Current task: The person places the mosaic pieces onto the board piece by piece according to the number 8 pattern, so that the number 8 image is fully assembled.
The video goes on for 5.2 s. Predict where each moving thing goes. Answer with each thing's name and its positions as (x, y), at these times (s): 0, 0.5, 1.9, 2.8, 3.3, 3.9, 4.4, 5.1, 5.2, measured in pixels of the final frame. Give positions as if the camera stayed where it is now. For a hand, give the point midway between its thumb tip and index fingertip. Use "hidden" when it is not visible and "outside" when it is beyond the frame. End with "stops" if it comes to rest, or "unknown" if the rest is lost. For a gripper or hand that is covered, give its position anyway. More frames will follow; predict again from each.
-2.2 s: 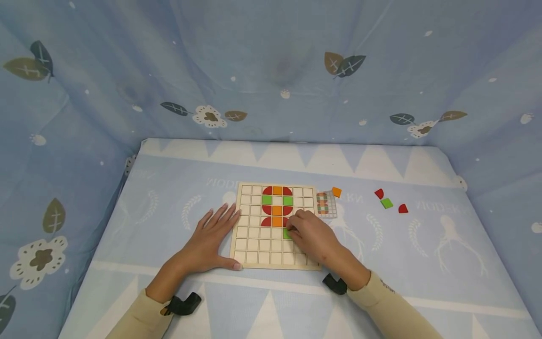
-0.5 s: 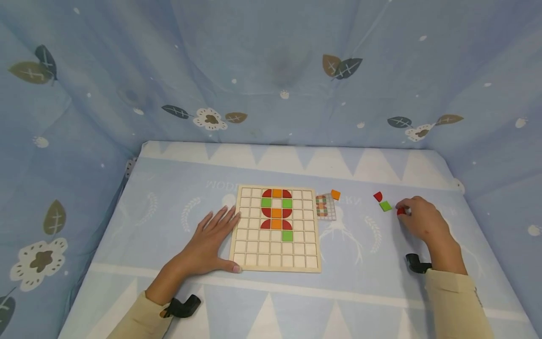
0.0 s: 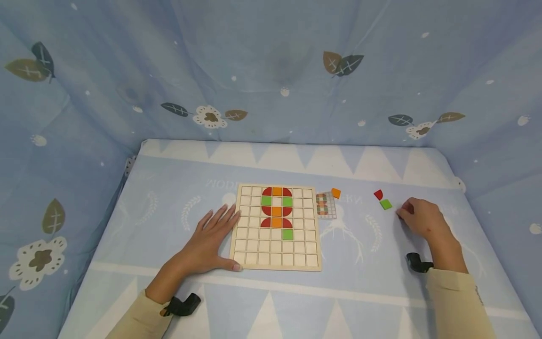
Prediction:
right hand: (400, 214) (402, 218) (288, 247) (283, 250) (283, 249) (284, 248) (329, 220) (340, 191) (338, 191)

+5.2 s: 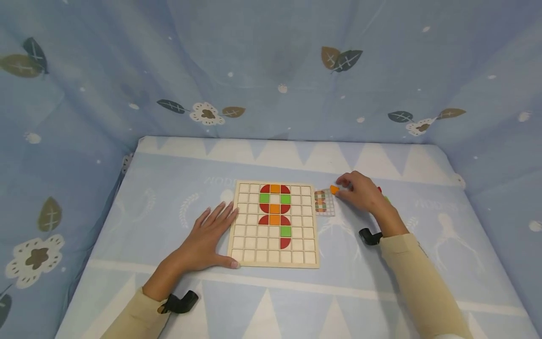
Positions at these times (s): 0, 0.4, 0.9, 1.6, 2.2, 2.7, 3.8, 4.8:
orange square tile: (335, 190) (335, 189) (339, 190) (312, 199) (275, 238) (273, 244) stops
right hand: (337, 189) (337, 191) (342, 189) (315, 199) (275, 236) (274, 243) (298, 230) (382, 198)

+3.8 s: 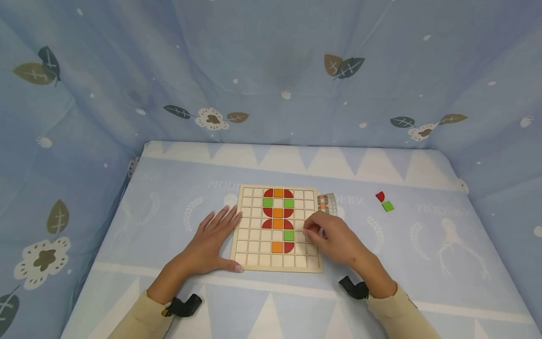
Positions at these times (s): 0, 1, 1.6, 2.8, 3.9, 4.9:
green square tile: (388, 206) (388, 204) (387, 204) (379, 211) (302, 229) (265, 234)
right hand: (302, 233) (385, 202) (389, 208) (381, 211) (303, 227) (262, 230)

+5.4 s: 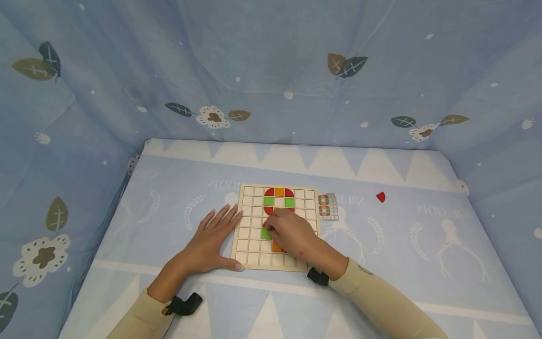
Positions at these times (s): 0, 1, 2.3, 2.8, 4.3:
red quarter-circle tile: (381, 197) hidden (385, 198) (355, 206) (265, 245)
right hand: (265, 232) (353, 195) (387, 201) (356, 204) (266, 244)

